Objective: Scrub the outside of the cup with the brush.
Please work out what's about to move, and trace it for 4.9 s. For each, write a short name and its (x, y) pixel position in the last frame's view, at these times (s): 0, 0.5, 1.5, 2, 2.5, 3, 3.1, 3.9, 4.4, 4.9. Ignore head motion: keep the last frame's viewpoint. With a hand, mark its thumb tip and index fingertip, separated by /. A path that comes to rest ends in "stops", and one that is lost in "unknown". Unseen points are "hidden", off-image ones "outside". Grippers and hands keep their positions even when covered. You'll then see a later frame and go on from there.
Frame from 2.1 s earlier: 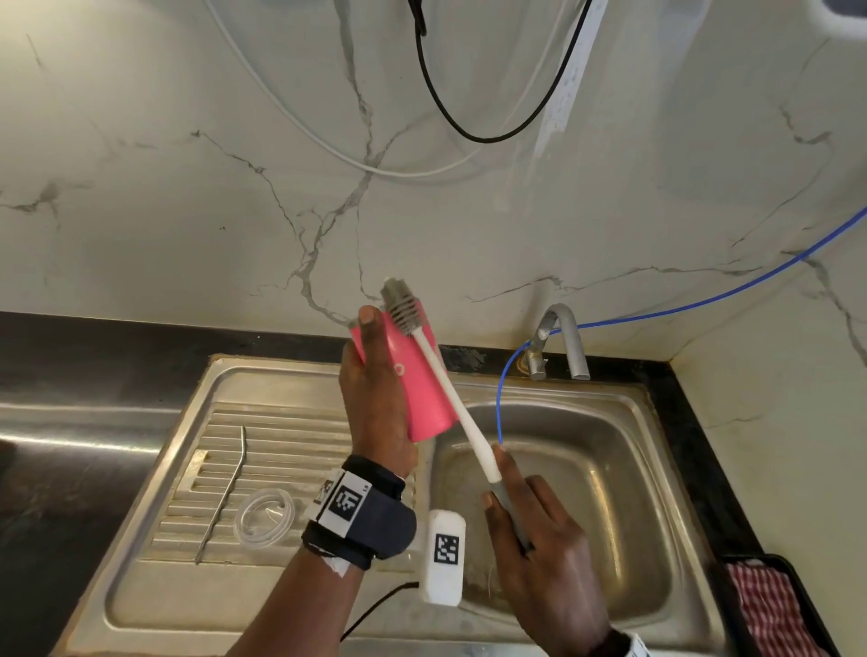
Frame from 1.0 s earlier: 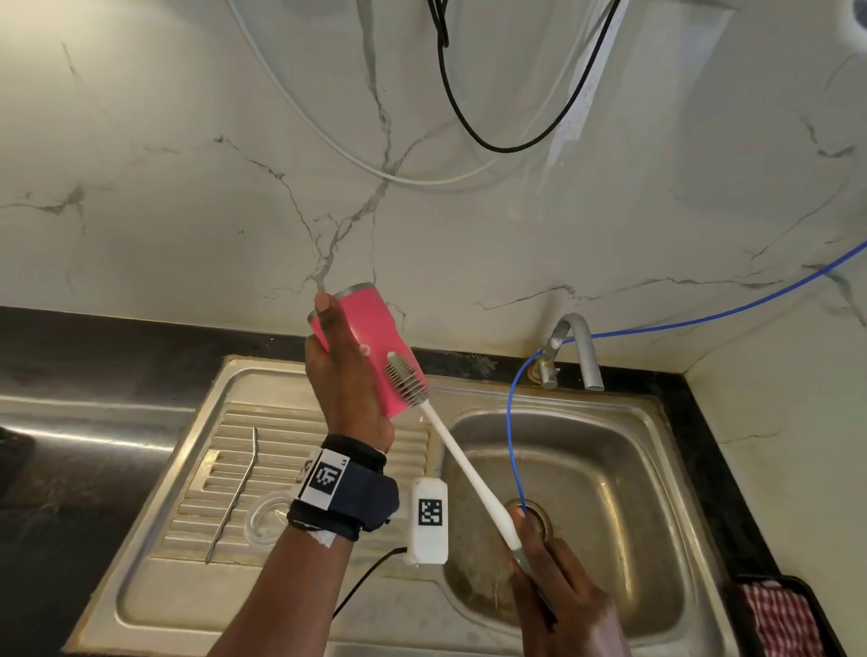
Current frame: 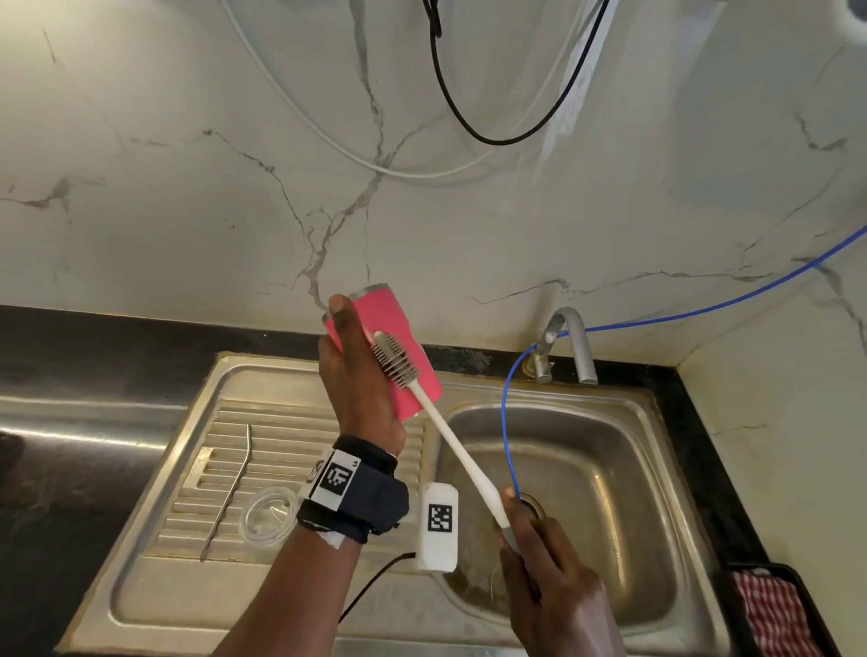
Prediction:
pink cup with bear face: (383, 352) (374, 342) (376, 346) (381, 349) (400, 359) (393, 356) (420, 369) (420, 366) (444, 380) (417, 362)
white bottle brush with gray bristles: (457, 448) (478, 464) (468, 470) (475, 464) (458, 442) (463, 445) (474, 418) (474, 406) (487, 390) (464, 421)
left hand: (335, 304)/(361, 316) (324, 295)/(357, 307) (326, 296)/(356, 308) (343, 295)/(364, 310) (367, 301)/(388, 318) (353, 300)/(388, 316) (381, 301)/(407, 322) (378, 295)/(408, 318) (410, 308)/(432, 326) (379, 300)/(407, 320)
right hand: (501, 553)/(495, 495) (517, 571)/(512, 503) (516, 571)/(506, 512) (512, 572)/(505, 503) (497, 558)/(483, 492) (498, 556)/(492, 493) (497, 522)/(500, 460) (497, 517)/(498, 455) (510, 498)/(516, 435) (502, 529)/(498, 473)

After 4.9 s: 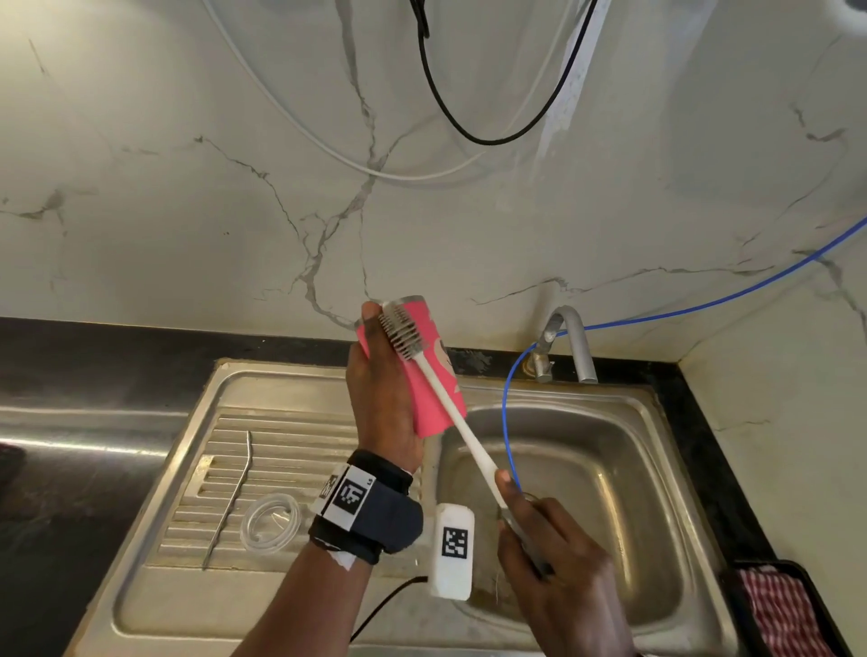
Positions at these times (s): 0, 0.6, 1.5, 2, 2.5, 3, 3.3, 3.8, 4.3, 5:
pink cup with bear face: (412, 367) (354, 344) (379, 354) (392, 354) (385, 349) (362, 342) (385, 352) (379, 344) (408, 362) (402, 357)
white bottle brush with gray bristles: (461, 427) (464, 483) (471, 439) (474, 421) (458, 441) (465, 464) (472, 441) (473, 444) (464, 421) (465, 433)
left hand: (371, 306)/(402, 325) (304, 301)/(329, 322) (326, 300)/(355, 316) (338, 306)/(379, 309) (325, 303)/(373, 303) (301, 300)/(349, 298) (328, 302)/(373, 306) (320, 297)/(370, 298) (367, 298)/(387, 317) (364, 299)/(392, 321)
right hand: (501, 535)/(495, 479) (515, 580)/(495, 525) (506, 543)/(501, 482) (501, 534)/(504, 465) (502, 554)/(490, 498) (526, 572)/(507, 515) (519, 550)/(509, 492) (520, 556)/(509, 501) (508, 535)/(503, 475) (503, 544)/(496, 484)

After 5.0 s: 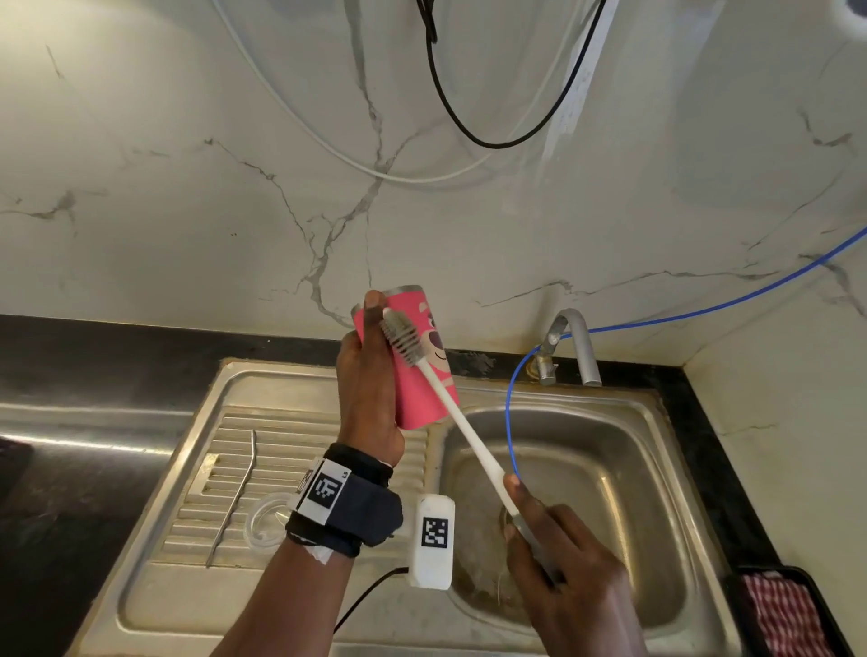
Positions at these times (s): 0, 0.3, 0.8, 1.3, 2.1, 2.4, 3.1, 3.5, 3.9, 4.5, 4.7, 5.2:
pink cup with bear face: (406, 358) (391, 351) (382, 347) (399, 362) (356, 342) (357, 346) (374, 352) (384, 356) (403, 358) (399, 360) (400, 364) (412, 367)
white bottle brush with gray bristles: (469, 433) (461, 462) (464, 468) (462, 440) (465, 484) (467, 488) (475, 476) (478, 465) (470, 465) (445, 423) (455, 422) (465, 419)
left hand: (370, 299)/(397, 322) (350, 300)/(397, 310) (335, 294)/(369, 307) (361, 300)/(383, 326) (311, 295)/(321, 322) (309, 302)/(325, 325) (330, 304)/(342, 325) (334, 303)/(354, 320) (354, 308)/(391, 317) (352, 302)/(391, 319) (358, 307)/(393, 317) (373, 302)/(402, 320)
right hand: (506, 545)/(500, 485) (505, 570)/(491, 510) (511, 576)/(487, 521) (504, 546)/(497, 482) (516, 587)/(497, 525) (521, 592)/(498, 528) (522, 583)/(500, 527) (523, 568)/(509, 512) (512, 566)/(495, 509) (486, 537)/(483, 474) (496, 528)/(491, 464) (495, 522)/(493, 460)

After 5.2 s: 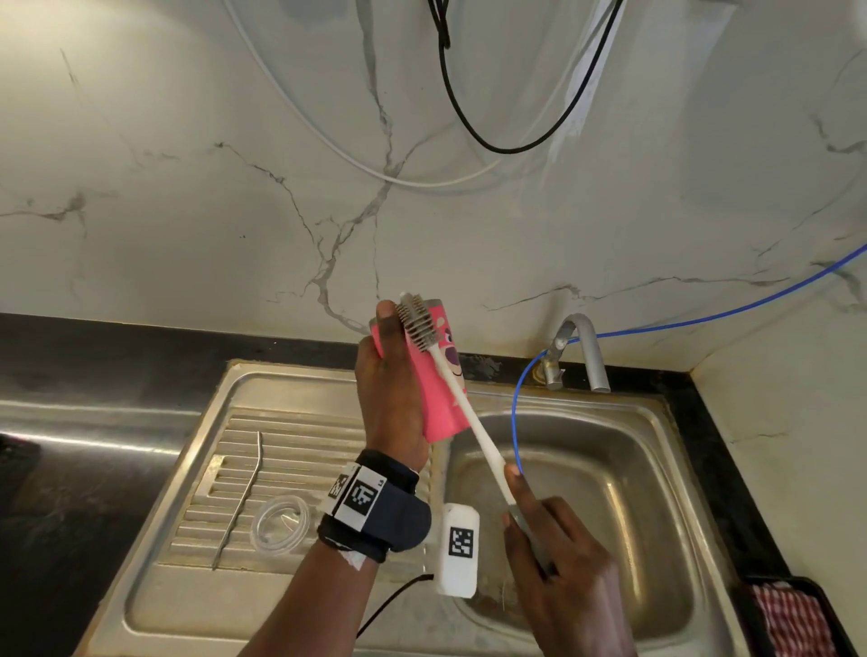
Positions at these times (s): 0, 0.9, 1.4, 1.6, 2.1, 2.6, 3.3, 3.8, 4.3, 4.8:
pink cup with bear face: (421, 371) (425, 366) (419, 360) (421, 364) (425, 376) (383, 377) (356, 339) (377, 356) (382, 349) (385, 345)
white bottle brush with gray bristles: (475, 424) (483, 413) (486, 423) (483, 420) (468, 412) (453, 473) (466, 483) (467, 457) (474, 445) (470, 448)
left hand: (383, 306)/(411, 324) (380, 298)/(413, 318) (365, 297)/(404, 319) (371, 296)/(407, 320) (386, 314)/(415, 325) (335, 323)/(361, 336) (299, 293)/(317, 313) (321, 304)/(347, 319) (326, 299)/(357, 310) (323, 292)/(368, 298)
right hand: (505, 528)/(504, 466) (508, 521)/(516, 457) (512, 540)/(515, 473) (509, 532)/(515, 463) (498, 520)/(504, 453) (490, 588)/(484, 526) (512, 594)/(504, 528) (509, 567)/(504, 506) (515, 555)/(513, 496) (514, 566)/(515, 504)

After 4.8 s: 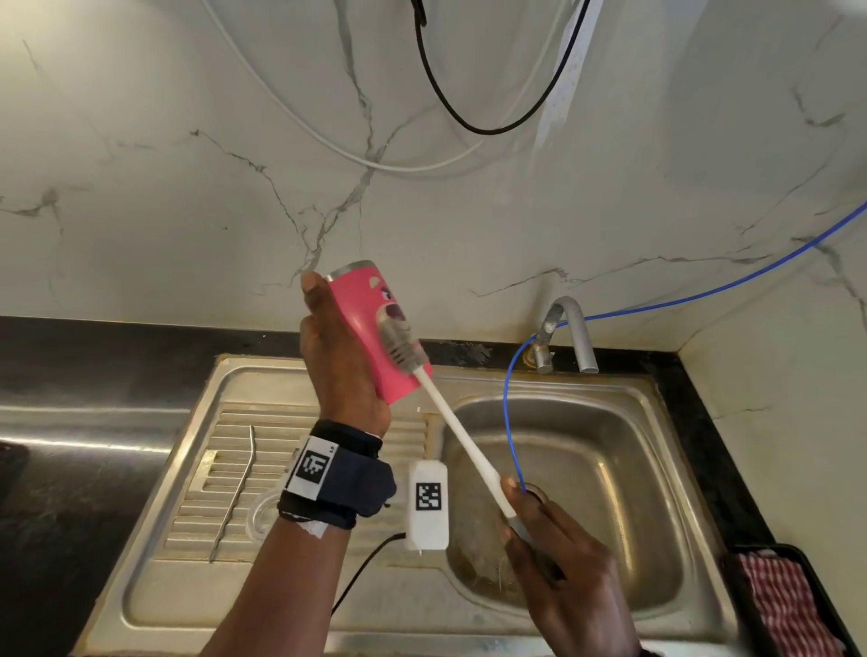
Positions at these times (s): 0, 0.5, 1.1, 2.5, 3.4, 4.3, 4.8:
pink cup with bear face: (373, 333) (357, 333) (408, 351) (416, 358) (420, 355) (388, 343) (365, 330)
white bottle brush with gray bristles: (461, 432) (464, 465) (454, 405) (462, 394) (455, 378) (453, 424) (462, 462)
left hand: (307, 281)/(353, 287) (296, 284)/(353, 289) (358, 286)/(383, 308) (374, 297)/(402, 314) (380, 283)/(401, 310) (335, 286)/(358, 307) (306, 291)/(328, 304)
right hand: (506, 546)/(506, 485) (512, 568)/(508, 504) (497, 509)/(496, 447) (493, 502)/(500, 434) (490, 483)/(499, 418) (495, 529)/(492, 468) (510, 563)/(502, 501)

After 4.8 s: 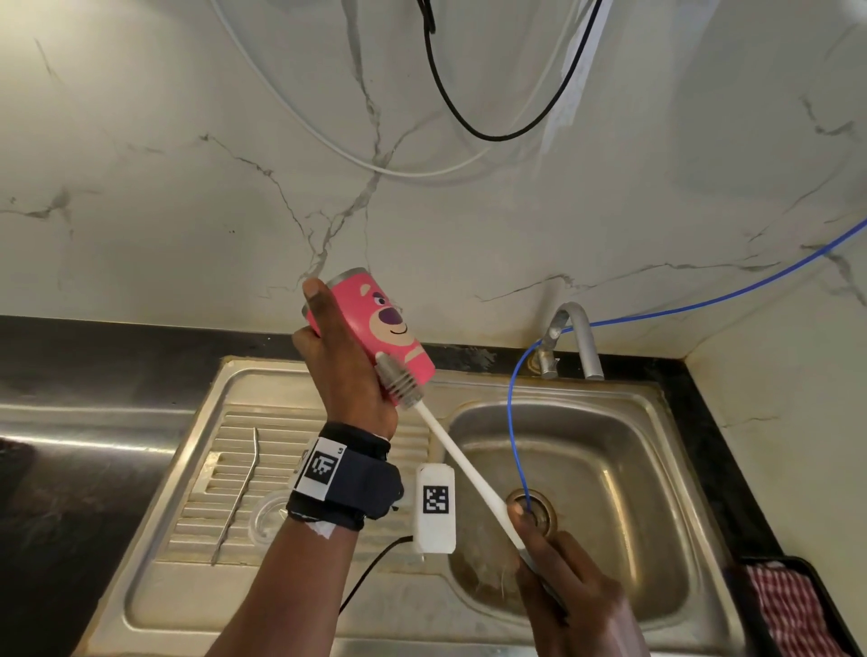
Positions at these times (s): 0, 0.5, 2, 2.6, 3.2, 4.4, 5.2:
pink cup with bear face: (370, 335) (378, 343) (381, 343) (406, 349) (397, 350) (424, 364) (419, 363)
white bottle brush with gray bristles: (466, 469) (477, 459) (481, 461) (458, 425) (460, 439) (468, 398) (471, 393)
left hand: (312, 295)/(333, 308) (324, 295)/(348, 312) (335, 285)/(360, 310) (352, 291)/(386, 307) (345, 291)/(374, 307) (384, 300)/(401, 323) (364, 295)/(396, 320)
right hand: (513, 572)/(506, 508) (522, 562)/(514, 499) (519, 570)/(514, 501) (497, 536)/(492, 473) (500, 549)/(499, 483) (499, 511)/(507, 443) (505, 504)/(514, 433)

